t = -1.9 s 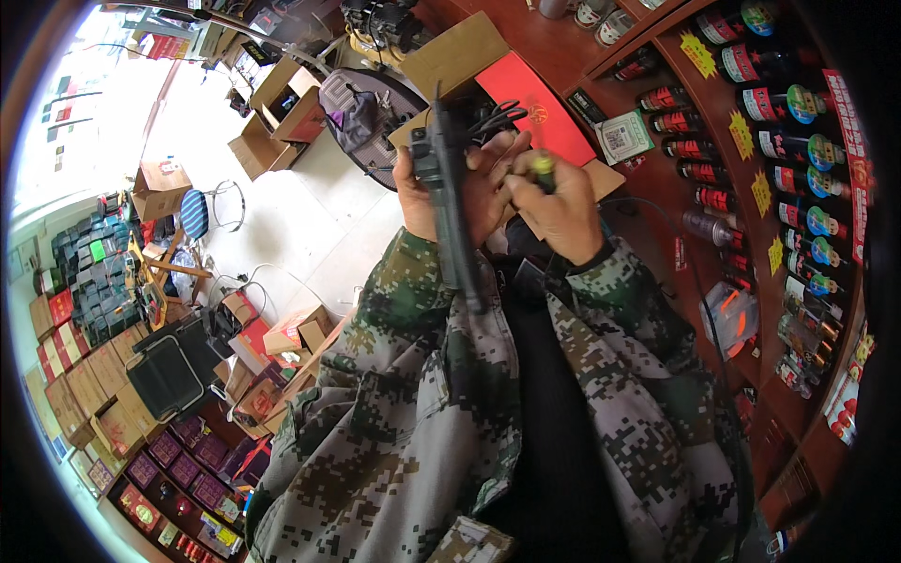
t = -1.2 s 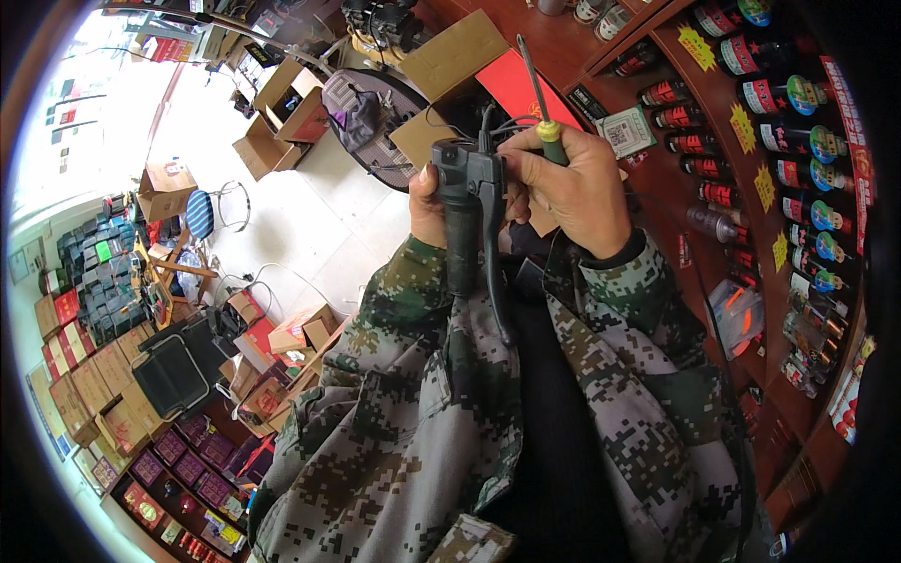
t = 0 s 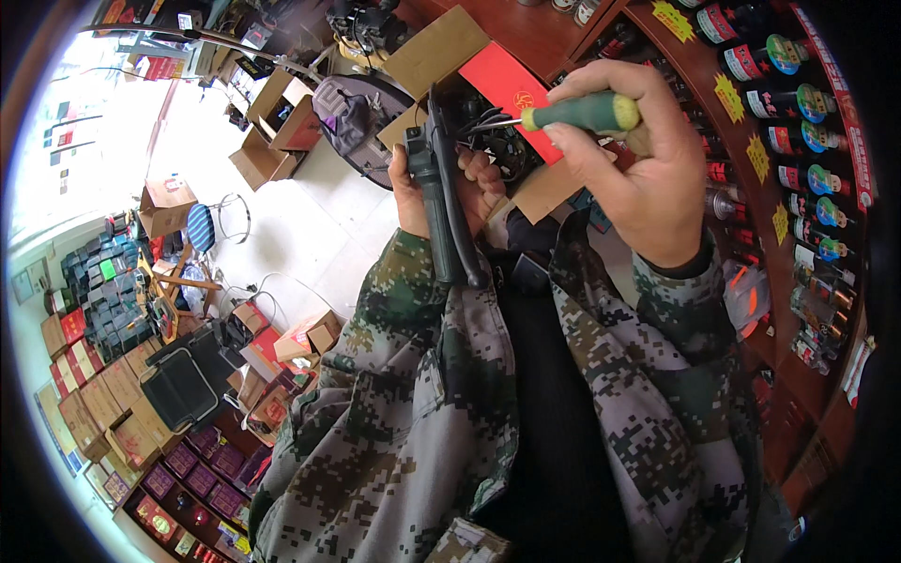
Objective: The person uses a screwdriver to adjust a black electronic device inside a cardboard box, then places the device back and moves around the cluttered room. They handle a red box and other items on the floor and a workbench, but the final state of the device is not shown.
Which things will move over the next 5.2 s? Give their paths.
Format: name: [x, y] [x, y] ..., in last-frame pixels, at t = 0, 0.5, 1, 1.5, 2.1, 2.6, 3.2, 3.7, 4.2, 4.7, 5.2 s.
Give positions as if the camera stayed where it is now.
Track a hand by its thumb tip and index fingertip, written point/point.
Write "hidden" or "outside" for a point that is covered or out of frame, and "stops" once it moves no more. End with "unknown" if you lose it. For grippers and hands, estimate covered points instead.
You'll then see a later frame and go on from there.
green and yellow screwdriver: [542, 118] [525, 122] [537, 116] [537, 132] [535, 137] [544, 136] [537, 141] [528, 136] [535, 135] [527, 138] [527, 137]
black handlebar grip with brake lever: [438, 183] [444, 185] [446, 161] [447, 161] [446, 160] [452, 160] [450, 162] [439, 162] [441, 163] [437, 159] [438, 166]
left hand: [393, 144]/[457, 167] [393, 150]/[467, 168] [402, 142]/[463, 132] [423, 144]/[459, 145] [396, 133]/[460, 151] [443, 145]/[451, 145] [455, 153]/[443, 141] [428, 144]/[432, 126] [432, 143]/[441, 129] [422, 139]/[434, 127] [425, 145]/[439, 137]
right hand: [574, 129]/[580, 84] [545, 130]/[555, 92] [558, 120]/[569, 100] [572, 115]/[560, 112] [577, 126]/[564, 112] [563, 124]/[558, 114] [570, 128]/[560, 110] [562, 130]/[550, 106] [562, 123]/[560, 104] [555, 131]/[551, 106] [561, 127]/[550, 106]

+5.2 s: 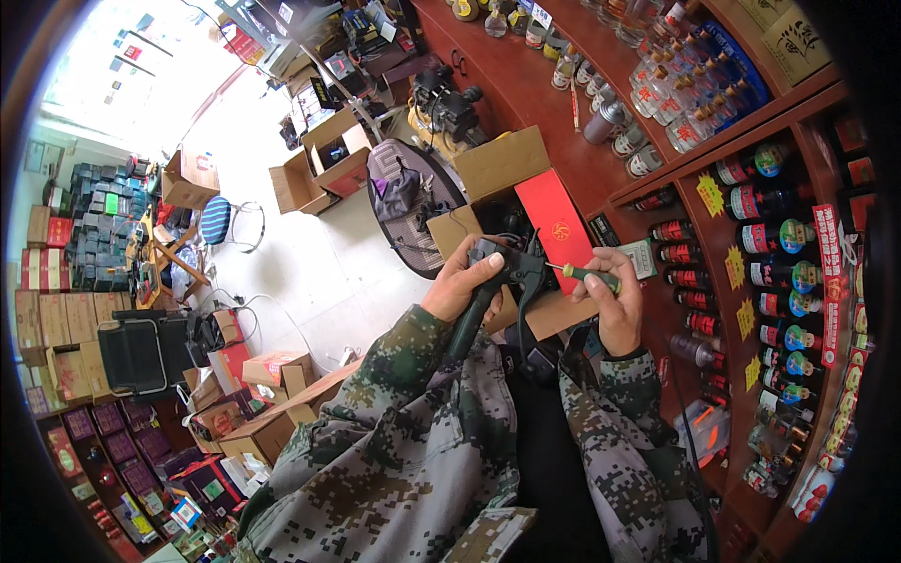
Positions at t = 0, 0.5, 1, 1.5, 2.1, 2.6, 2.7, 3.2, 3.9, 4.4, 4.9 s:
green and yellow screwdriver: [573, 272] [572, 279] [570, 282] [572, 283] [577, 291] [578, 289] [572, 295] [578, 298] [582, 284] [581, 285] [572, 295]
black handlebar grip with brake lever: [497, 273] [501, 276] [499, 278] [501, 279] [507, 279] [509, 277] [505, 275] [511, 277] [516, 277] [513, 274] [508, 274]
left hand: [497, 254]/[503, 248] [500, 259]/[506, 250] [498, 259]/[507, 252] [499, 259]/[509, 252] [509, 256]/[521, 253] [514, 257]/[520, 258] [510, 252]/[514, 262] [522, 266]/[527, 255] [518, 269]/[526, 243] [517, 253]/[528, 241] [516, 267]/[529, 237]
right hand: [602, 271]/[596, 251] [594, 272]/[590, 265] [604, 283]/[590, 269] [595, 287]/[590, 269] [603, 293]/[586, 291] [596, 297]/[593, 289] [579, 307]/[594, 288] [585, 309]/[595, 298] [606, 282]/[596, 286] [597, 289]/[590, 286] [587, 294]/[577, 294]

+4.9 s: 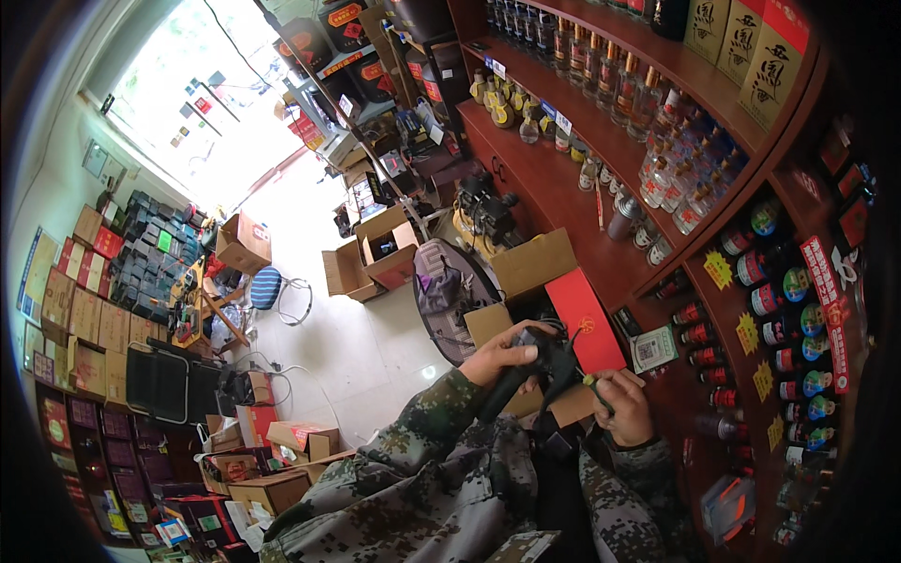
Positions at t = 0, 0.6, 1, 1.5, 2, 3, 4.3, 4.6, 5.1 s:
green and yellow screwdriver: [590, 381] [587, 380] [585, 376] [590, 375] [588, 382] [587, 389] [596, 358] [597, 359] [596, 372]
left hand: [538, 356]/[552, 331] [535, 355]/[550, 337] [531, 346]/[546, 336] [541, 350]/[551, 337] [543, 358]/[557, 338] [540, 370]/[558, 338] [519, 301]/[550, 316] [527, 306]/[553, 322] [543, 315]/[560, 325]
right hand: [603, 380]/[595, 381] [590, 386]/[597, 380] [586, 387]/[593, 380] [595, 380]/[599, 375] [593, 386]/[590, 385] [596, 382]/[578, 389] [605, 371]/[609, 350] [608, 369]/[610, 353] [611, 368]/[602, 374]

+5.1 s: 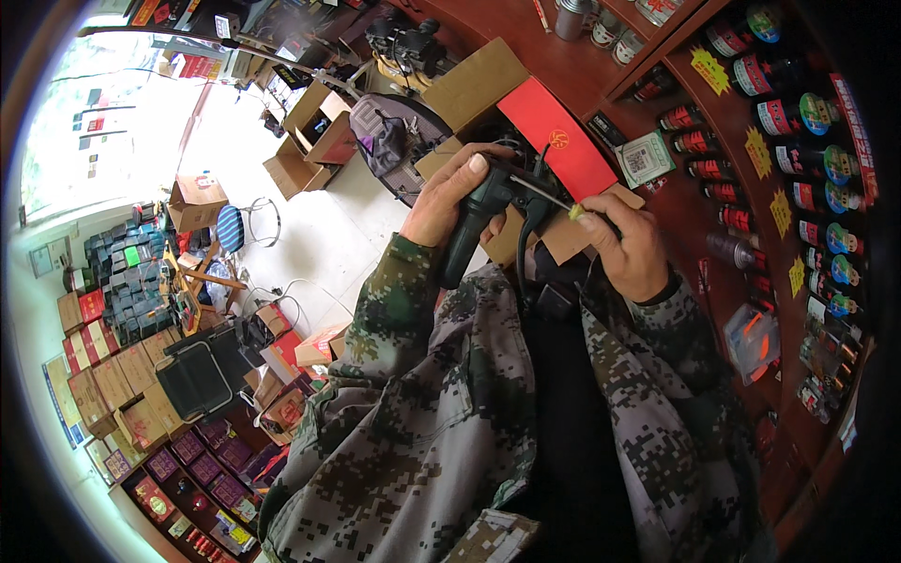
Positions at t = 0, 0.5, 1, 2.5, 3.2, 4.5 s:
green and yellow screwdriver: [577, 213] [569, 215] [587, 189] [511, 168] [469, 151] [583, 204]
left hand: [479, 154]/[512, 158] [485, 159]/[514, 171] [451, 150]/[487, 159] [444, 238]/[454, 241] [444, 241]/[455, 242] [505, 211]/[502, 215]
right hand: [595, 206]/[585, 212] [569, 219]/[570, 207] [579, 197]/[579, 211] [508, 178]/[508, 166] [476, 157]/[476, 149] [567, 208]/[564, 205]

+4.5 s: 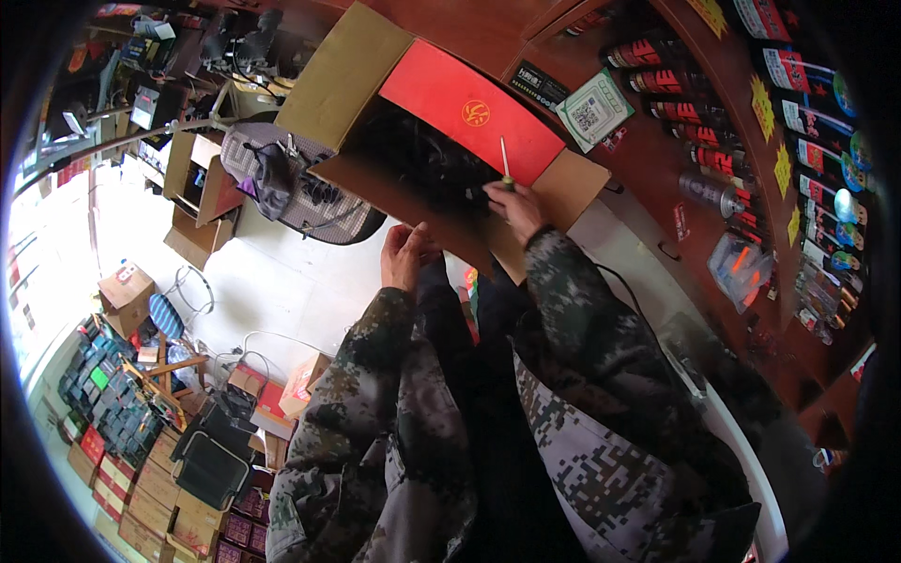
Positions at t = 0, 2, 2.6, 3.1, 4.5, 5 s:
green and yellow screwdriver: [508, 179] [491, 152] [435, 166] [448, 152] [445, 131] outside
red cardboard box of parts: [429, 148] [418, 161] [407, 165] [405, 169] [383, 151] [386, 149]
left hand: [420, 227]/[419, 229] [434, 264]/[445, 267] [439, 269]/[450, 267] [443, 270]/[453, 266] [411, 247]/[409, 245] [402, 255]/[401, 239]
right hand: [491, 189]/[487, 185] [481, 163]/[475, 151] [436, 177]/[443, 153] [447, 161]/[448, 151] [447, 133]/[432, 121] [400, 4]/outside

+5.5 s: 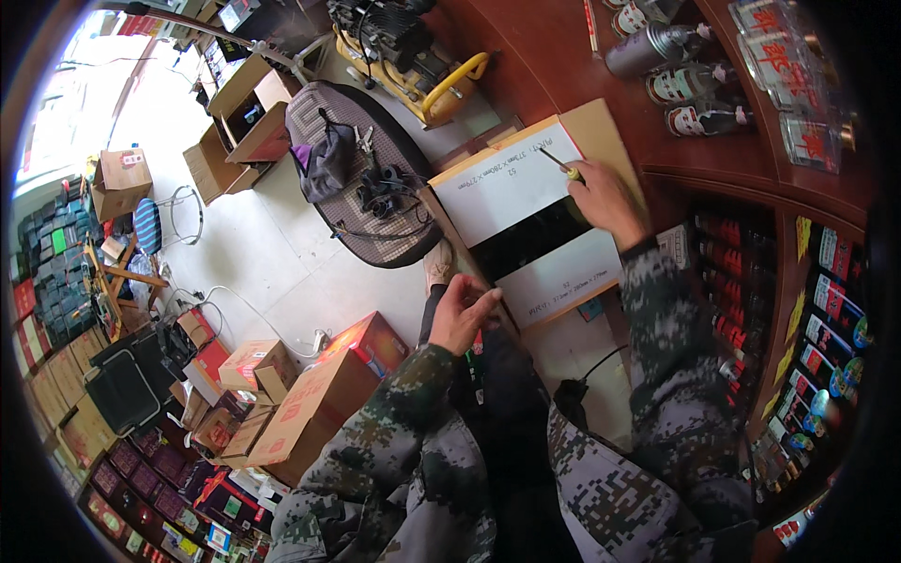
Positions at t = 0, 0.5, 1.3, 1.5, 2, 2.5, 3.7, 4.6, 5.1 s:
green and yellow screwdriver: [572, 172] [608, 238] [577, 252] [398, 246] [208, 416] [150, 365] [88, 311] [76, 353] hidden
red cardboard box of parts: [532, 232] [530, 226] [503, 249] [503, 249] [503, 249] hidden hidden hidden hidden
left hand: [495, 293]/[484, 288] [515, 275]/[503, 247] [396, 336]/[387, 318] [329, 360]/[320, 341] [244, 440]/[247, 424] [158, 366]/[165, 356] [105, 333]/[109, 327] [108, 351]/[110, 348] [113, 359]/[114, 356]
right hand: [576, 182]/[574, 172] [598, 241]/[592, 235] [555, 258]/[554, 242] [390, 273]/[393, 250] [214, 418]/[206, 406] [152, 353]/[154, 344] [87, 314]/[92, 310] [76, 352]/[78, 351] [29, 304]/[27, 305]

